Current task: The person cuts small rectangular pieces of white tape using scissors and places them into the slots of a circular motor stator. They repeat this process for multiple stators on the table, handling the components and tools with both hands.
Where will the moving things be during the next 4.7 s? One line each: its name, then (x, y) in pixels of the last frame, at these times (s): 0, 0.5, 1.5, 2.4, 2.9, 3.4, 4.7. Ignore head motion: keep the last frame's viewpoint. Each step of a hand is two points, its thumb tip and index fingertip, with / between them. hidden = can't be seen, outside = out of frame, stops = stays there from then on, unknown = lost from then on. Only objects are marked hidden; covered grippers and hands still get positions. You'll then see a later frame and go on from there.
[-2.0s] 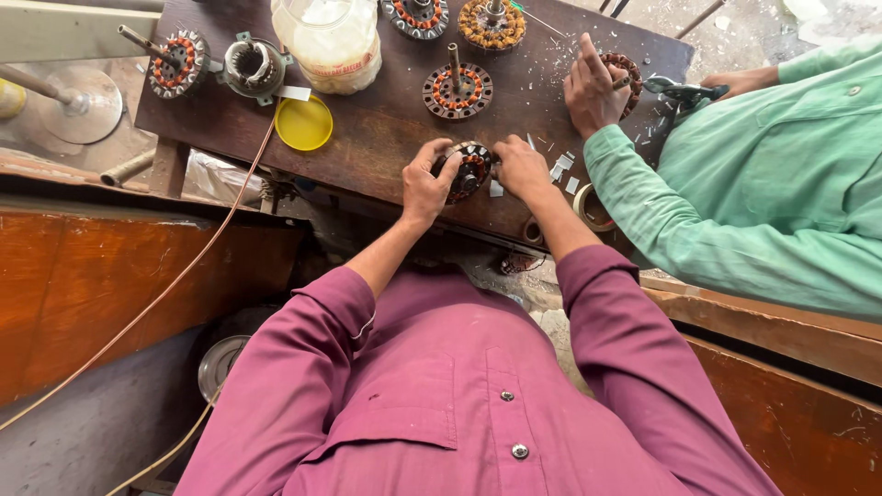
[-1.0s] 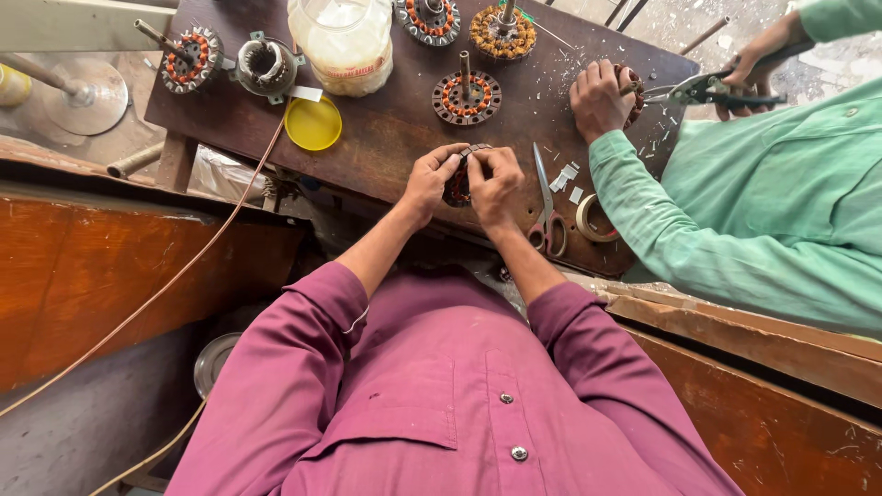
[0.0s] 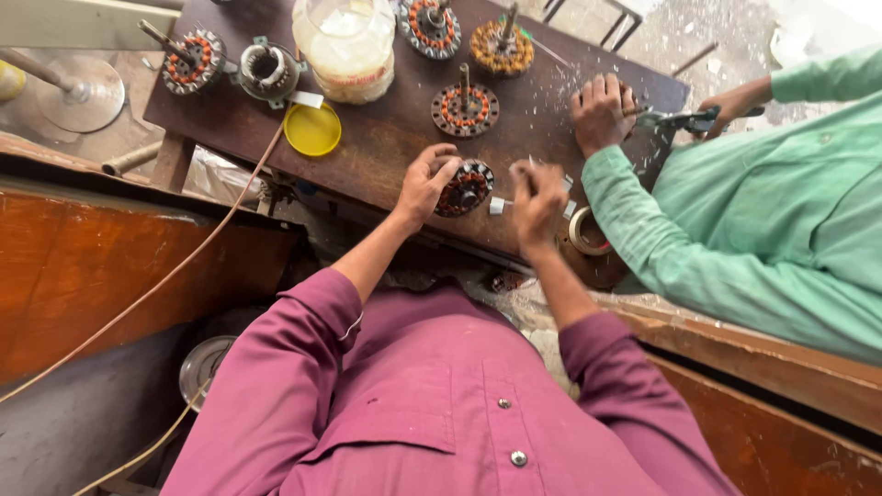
small white tape piece: (496, 205) hidden hidden (475, 165) (472, 161) (470, 157) hidden
left hand: (453, 162)/(454, 148) (451, 171)/(459, 152) (458, 169)/(455, 159) (475, 152)/(480, 153) (476, 171)/(479, 158) (462, 169)/(469, 155) (454, 167)/(463, 160)
right hand: (514, 173)/(517, 168) (466, 175)/(467, 175) (501, 214)/(492, 201) (483, 168)/(483, 158) (487, 167)/(486, 167) (479, 162)/(480, 161) (498, 183)/(511, 178)

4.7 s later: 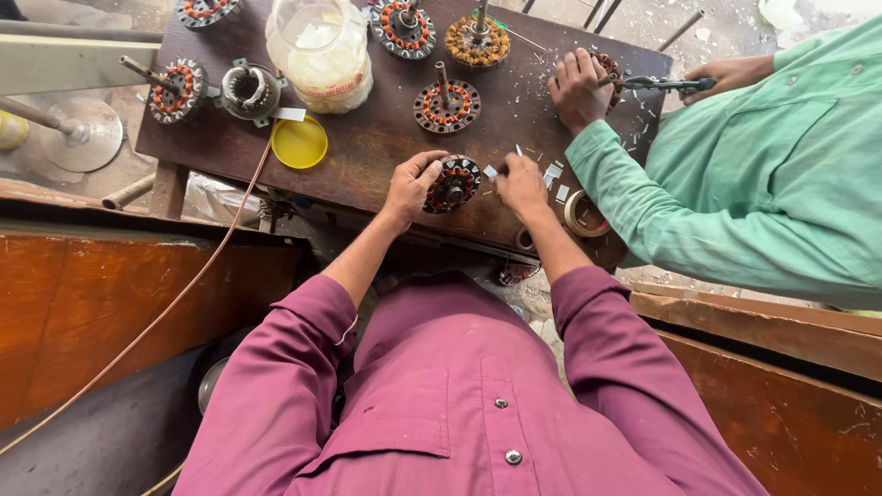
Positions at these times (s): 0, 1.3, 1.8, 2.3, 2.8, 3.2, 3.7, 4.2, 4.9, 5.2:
dark motor stator with copper coils and white inserts: (451, 183) (448, 179) (456, 179) (447, 165) (432, 166) (405, 92) stops
scissors with reddish handles: (525, 211) (525, 211) (525, 211) (525, 211) (525, 211) (536, 204) (543, 203) (529, 226) (541, 241) (521, 245)
small white tape piece: (489, 172) (448, 156) hidden hidden hidden hidden hidden hidden hidden hidden
small stack of white tape pieces: (553, 174) (553, 174) (543, 176) (534, 179) (525, 181) (498, 194) (491, 192) (516, 193) (494, 194) (520, 197)
left hand: (440, 163)/(449, 155) (442, 157)/(452, 147) (451, 164)/(447, 150) (445, 144)/(443, 130) (471, 185)/(471, 160) (499, 192)/(503, 178) (492, 194)/(495, 182) (503, 193)/(508, 186) (490, 192)/(493, 184) (505, 196)/(508, 189)
right hand: (487, 174)/(499, 167) (457, 157)/(461, 154) (510, 160)/(516, 149) (546, 180)/(537, 168) (524, 182)/(524, 177) (532, 189)/(522, 175) (527, 234)/(544, 205) (503, 261)/(524, 213) (525, 268)/(541, 234) (508, 280)/(520, 239)

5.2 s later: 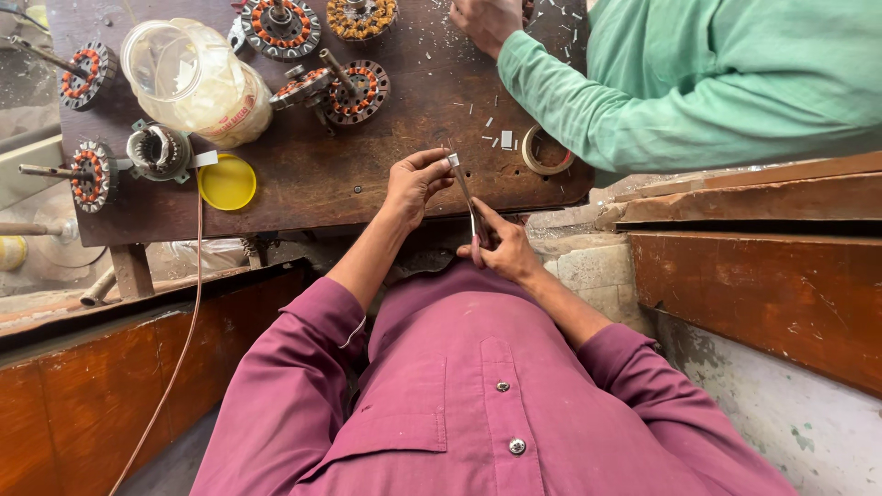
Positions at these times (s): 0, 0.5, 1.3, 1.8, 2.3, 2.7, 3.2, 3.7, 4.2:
dark motor stator with copper coils and white inserts: (303, 90) (303, 90) (303, 90) (303, 90) (304, 87) (293, 138) (350, 163) (377, 146) (375, 147)
scissors with reddish handles: (470, 209) (471, 200) (461, 198) (494, 152) stops
small stack of white tape pieces: (452, 160) (456, 164) (443, 163) (441, 188) hidden hidden hidden hidden hidden
small white tape piece: hidden hidden hidden hidden hidden (420, 151) (409, 156) (367, 128) (360, 126)
left hand: (446, 160)/(449, 151) (449, 165)/(451, 156) (439, 163)/(441, 153) (437, 180)/(443, 174) (312, 110)/(271, 83) (276, 163)/(267, 159) (308, 144)/(313, 139) (357, 127)/(369, 116) (356, 128)/(360, 108)
right hand: (476, 245)/(477, 198) (474, 230)/(475, 186) (467, 231)/(465, 179) (450, 201)/(449, 183) (425, 150)/(422, 140) (416, 148)/(417, 133) (415, 161)/(415, 151) (374, 134)/(373, 132) (365, 127)/(363, 118)

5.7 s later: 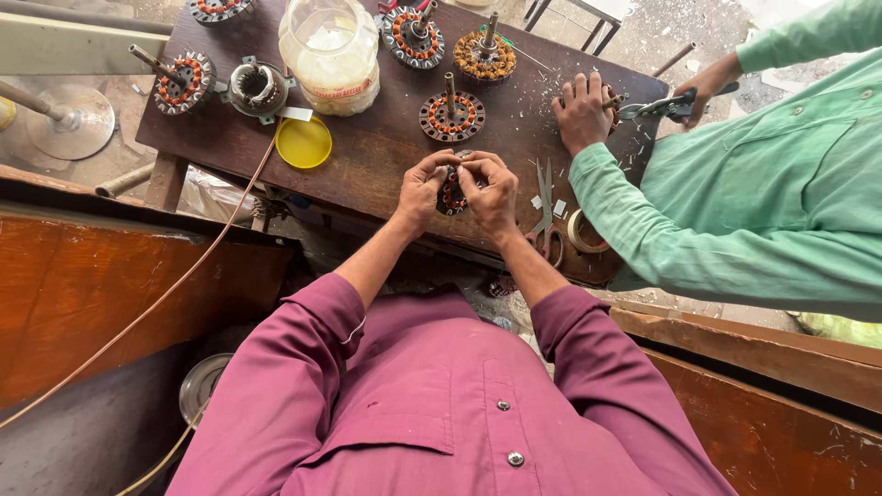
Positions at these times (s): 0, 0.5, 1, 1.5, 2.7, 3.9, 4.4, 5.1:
scissors with reddish handles: (547, 218) (547, 218) (547, 218) (547, 218) (507, 231) (525, 208) stops
small white tape piece: (560, 208) (560, 208) (549, 200) (540, 192) (468, 170) (470, 175) (472, 161) (455, 169)
left hand: (446, 166)/(460, 159) (444, 163)/(453, 153) (449, 172)/(442, 166) (437, 178)/(433, 172) (466, 168)/(469, 156) (466, 167)/(472, 159) (459, 162)/(467, 152) (451, 157)/(457, 156)
right hand: (462, 172)/(461, 170) (457, 175)/(459, 164) (556, 197)/(559, 189) (548, 183)/(549, 179) (501, 249)/(516, 211) (473, 195)/(478, 171) (475, 173)/(474, 165) (461, 177)/(462, 174)

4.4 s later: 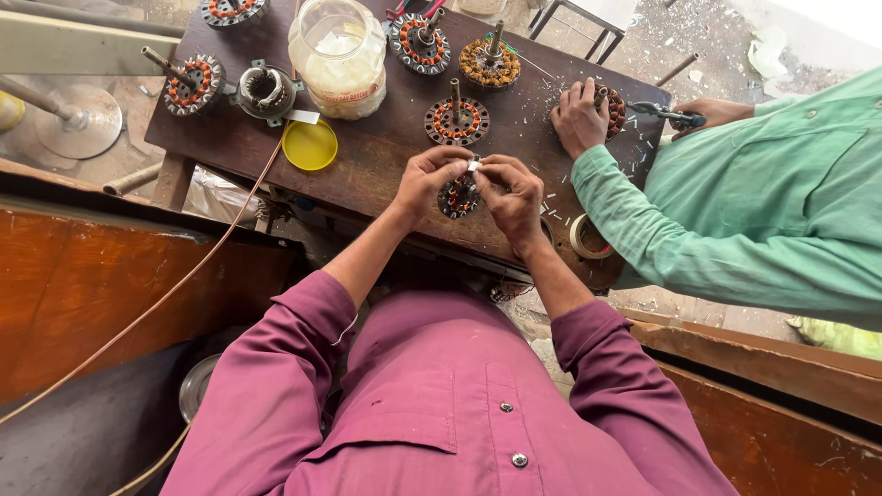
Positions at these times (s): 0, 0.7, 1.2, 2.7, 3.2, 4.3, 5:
dark motor stator with copper coils and white inserts: (459, 193) (456, 190) (462, 187) (448, 176) (418, 150) (410, 163) (410, 163)
small white tape piece: (474, 165) (457, 172) hidden hidden hidden hidden hidden
bunch of white tape pieces: hidden hidden hidden hidden hidden (497, 149) (475, 180)
left hand: (462, 166)/(470, 156) (454, 162)/(460, 161) (453, 162)/(464, 156) (443, 172)/(444, 164) (419, 133)/(422, 133) (389, 188)/(378, 170) (463, 217)/(464, 201)
right hand: (477, 177)/(477, 170) (464, 181)/(465, 178) (470, 162)/(471, 161) (345, 42)/(339, 41) (347, 15)/(330, 1) (501, 150)/(500, 141) (497, 194)/(502, 187)

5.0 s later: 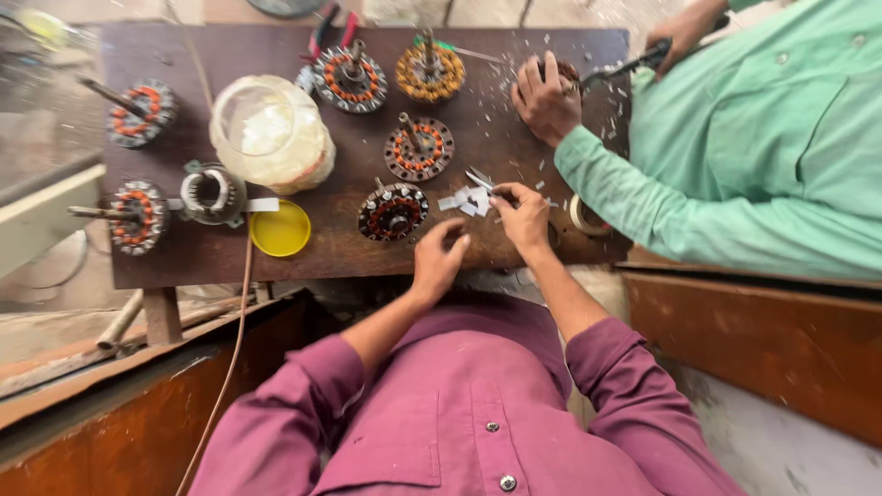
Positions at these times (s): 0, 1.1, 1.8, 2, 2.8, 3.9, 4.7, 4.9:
scissors with reddish handles: (493, 194) (509, 259) (510, 249) (524, 257) (550, 237) (537, 271) (534, 228) (553, 211)
small white tape piece: hidden (508, 215) (508, 215) (508, 215) (507, 222) (526, 221) (521, 224) (507, 232)
left hand: (467, 239)/(462, 220) (480, 214)/(483, 206) (490, 220)/(491, 212) (489, 225)/(489, 218) (501, 217)/(498, 210) (515, 219)/(520, 214) (508, 224)/(512, 218) (498, 232)/(501, 224)
right hand: (492, 200)/(494, 191) (512, 288)/(510, 241) (513, 285)/(513, 236) (523, 264)/(525, 225) (539, 267)/(557, 233) (531, 302)/(542, 260) (530, 269)/(541, 229) (534, 246)/(540, 221)

